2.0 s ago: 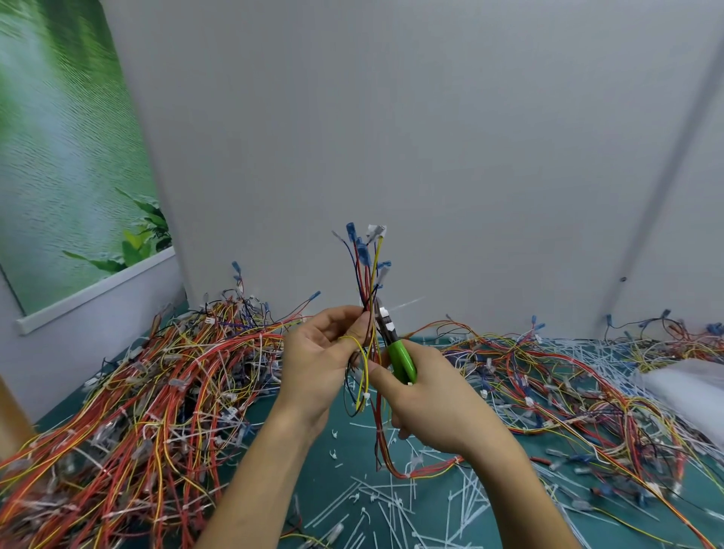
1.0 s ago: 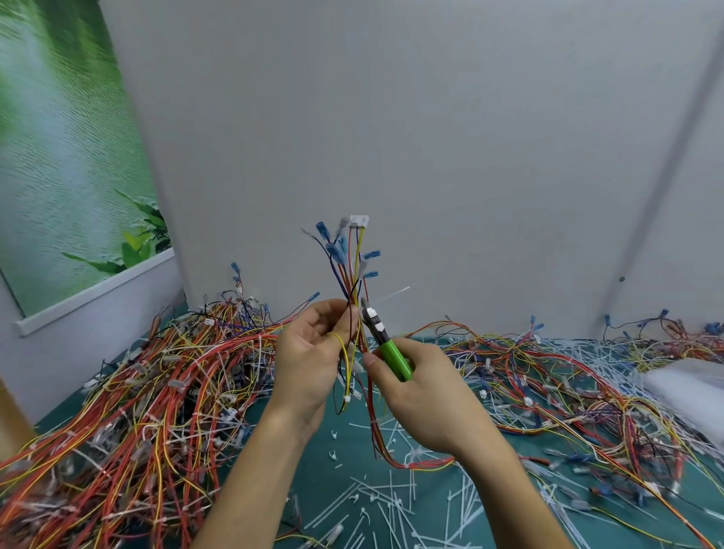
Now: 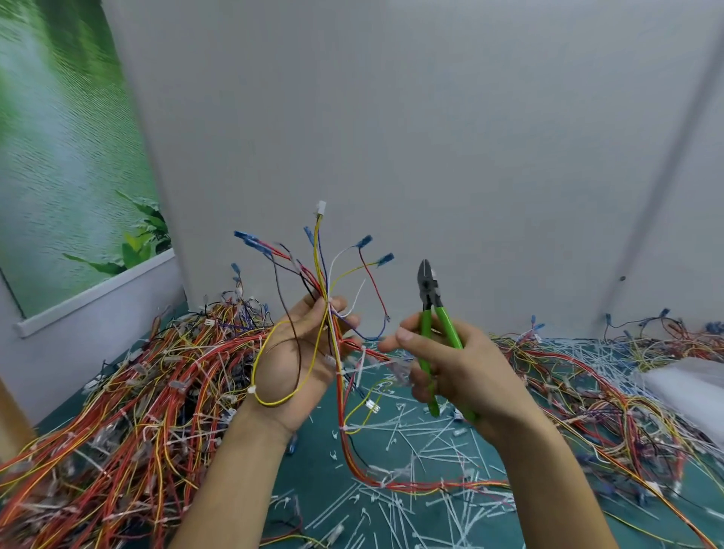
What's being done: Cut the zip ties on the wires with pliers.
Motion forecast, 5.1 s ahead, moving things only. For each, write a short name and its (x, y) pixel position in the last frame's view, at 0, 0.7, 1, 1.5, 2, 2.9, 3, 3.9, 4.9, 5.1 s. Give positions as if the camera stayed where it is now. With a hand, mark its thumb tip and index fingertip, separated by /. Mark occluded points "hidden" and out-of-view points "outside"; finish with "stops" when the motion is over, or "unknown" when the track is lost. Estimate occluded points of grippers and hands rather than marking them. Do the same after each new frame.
green-handled cutting pliers: (437, 321) (433, 318) (429, 324) (458, 309) (455, 302) (460, 304) (462, 302) (451, 337) (428, 353) (426, 352)
multicolored wire harness with zip ties: (336, 345) (362, 354) (377, 356) (417, 349) (411, 356) (400, 354) (400, 354) (357, 354) (373, 355) (373, 356)
left hand: (333, 300)/(337, 299) (352, 307)/(359, 317) (364, 315)/(377, 332) (397, 341)/(396, 339) (405, 344)/(407, 336) (407, 332)/(409, 324) (407, 330)/(409, 323) (371, 321)/(375, 320) (374, 328)/(385, 302) (374, 332)/(381, 316)
right hand: (396, 336)/(400, 335) (390, 336)/(404, 335) (391, 339)/(400, 343) (412, 323)/(419, 312) (400, 331)/(418, 311) (408, 325)/(423, 311) (411, 325)/(425, 311) (425, 350)/(423, 343) (416, 362)/(402, 330) (411, 361)/(400, 344)

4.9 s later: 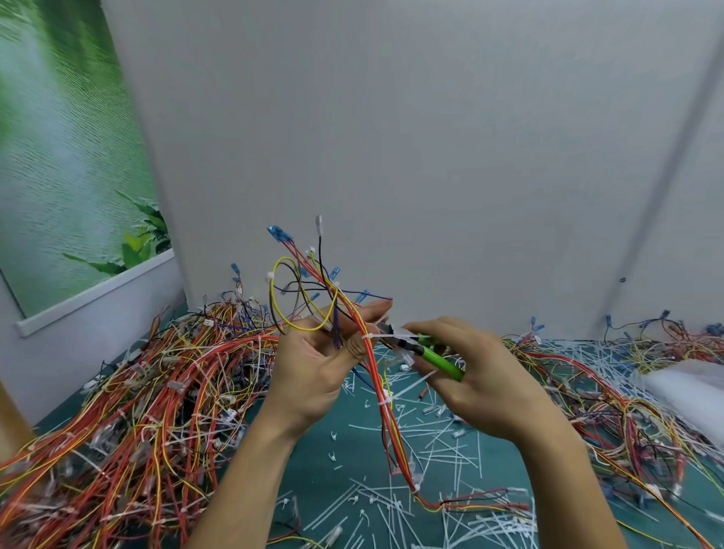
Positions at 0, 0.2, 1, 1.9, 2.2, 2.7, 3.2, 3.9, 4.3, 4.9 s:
green-handled cutting pliers: (428, 354) (426, 353) (412, 361) (401, 355) (393, 355) (391, 357) (386, 355) (390, 355) stops
multicolored wire harness with zip ties: (372, 357) (372, 357) (366, 361) (377, 345) (365, 346) (359, 350) (361, 347) (362, 347) (366, 347) (360, 347)
left hand: (373, 329)/(384, 302) (373, 333)/(381, 317) (368, 330)/(372, 319) (363, 323)/(359, 324) (354, 321)/(358, 317) (353, 324)/(357, 320) (353, 322)/(356, 318) (357, 316)/(358, 316) stops
right hand: (415, 363)/(402, 331) (410, 362)/(399, 345) (390, 368)/(409, 381) (386, 366)/(406, 384) (376, 366)/(400, 389) (375, 370)/(392, 385) (371, 366)/(384, 386) (377, 364)/(385, 381) (377, 364)/(387, 382) (384, 361)/(403, 378)

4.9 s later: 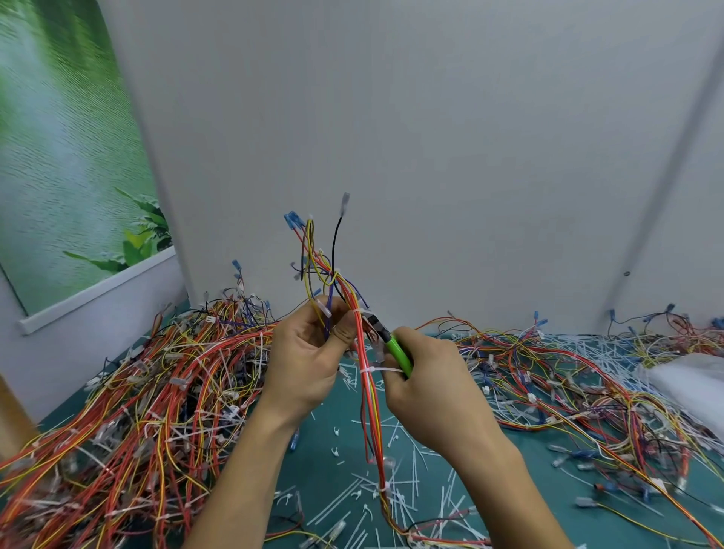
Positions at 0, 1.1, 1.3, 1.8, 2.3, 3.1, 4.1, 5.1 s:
green-handled cutting pliers: (393, 345) (398, 345) (404, 346) (435, 350) (428, 348) (416, 348) stops
multicolored wire harness with zip ties: (361, 343) (373, 341) (377, 341) (408, 348) (401, 346) (402, 344) (398, 343) (395, 344)
left hand: (358, 308)/(358, 307) (363, 314)/(365, 315) (367, 314)/(371, 313) (397, 325)/(403, 327) (389, 322)/(395, 318) (380, 319)/(378, 324) (379, 316)/(381, 317) (380, 314)/(384, 318)
right hand: (385, 356)/(405, 373) (387, 357)/(401, 372) (393, 356)/(411, 374) (432, 363)/(433, 373) (420, 361)/(429, 375) (401, 361)/(412, 377) (402, 356)/(414, 375) (399, 354)/(413, 375)

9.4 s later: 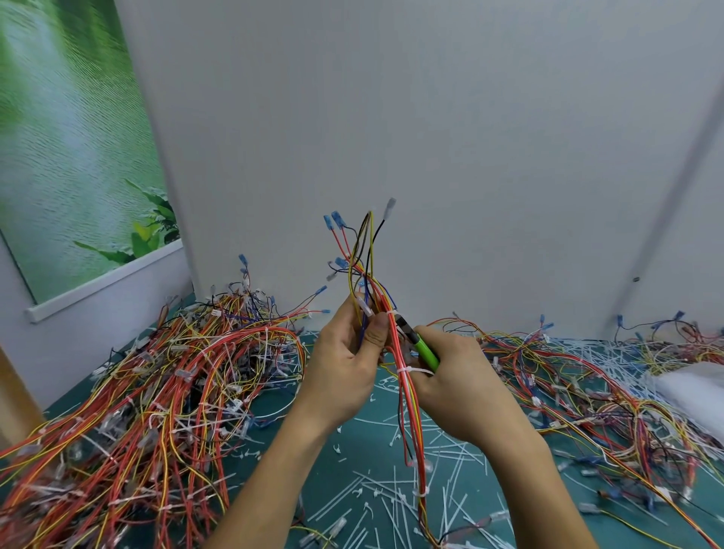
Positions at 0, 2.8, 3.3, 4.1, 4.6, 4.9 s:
multicolored wire harness with zip ties: (396, 342) (410, 333) (410, 334) (400, 335) (393, 335) (392, 335)
left hand: (386, 310)/(393, 312) (384, 304)/(389, 290) (384, 305)/(389, 290) (379, 308)/(383, 302) stops

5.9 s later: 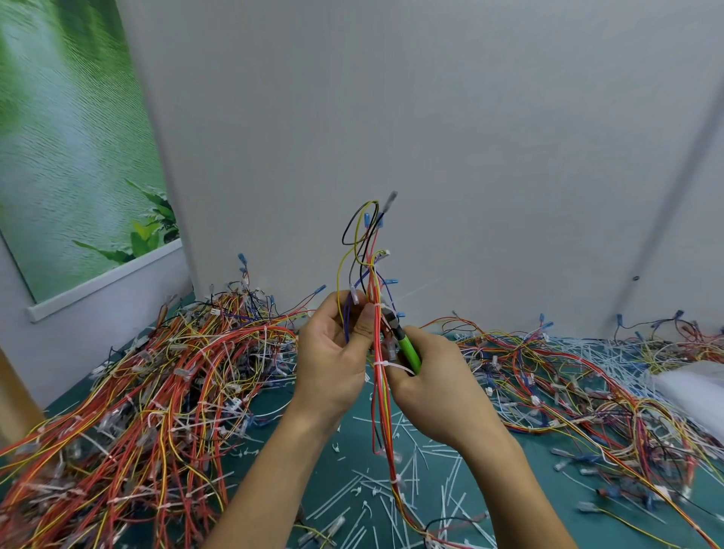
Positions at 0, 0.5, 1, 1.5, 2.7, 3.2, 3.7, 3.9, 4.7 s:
multicolored wire harness with zip ties: (377, 337) (395, 337) stops

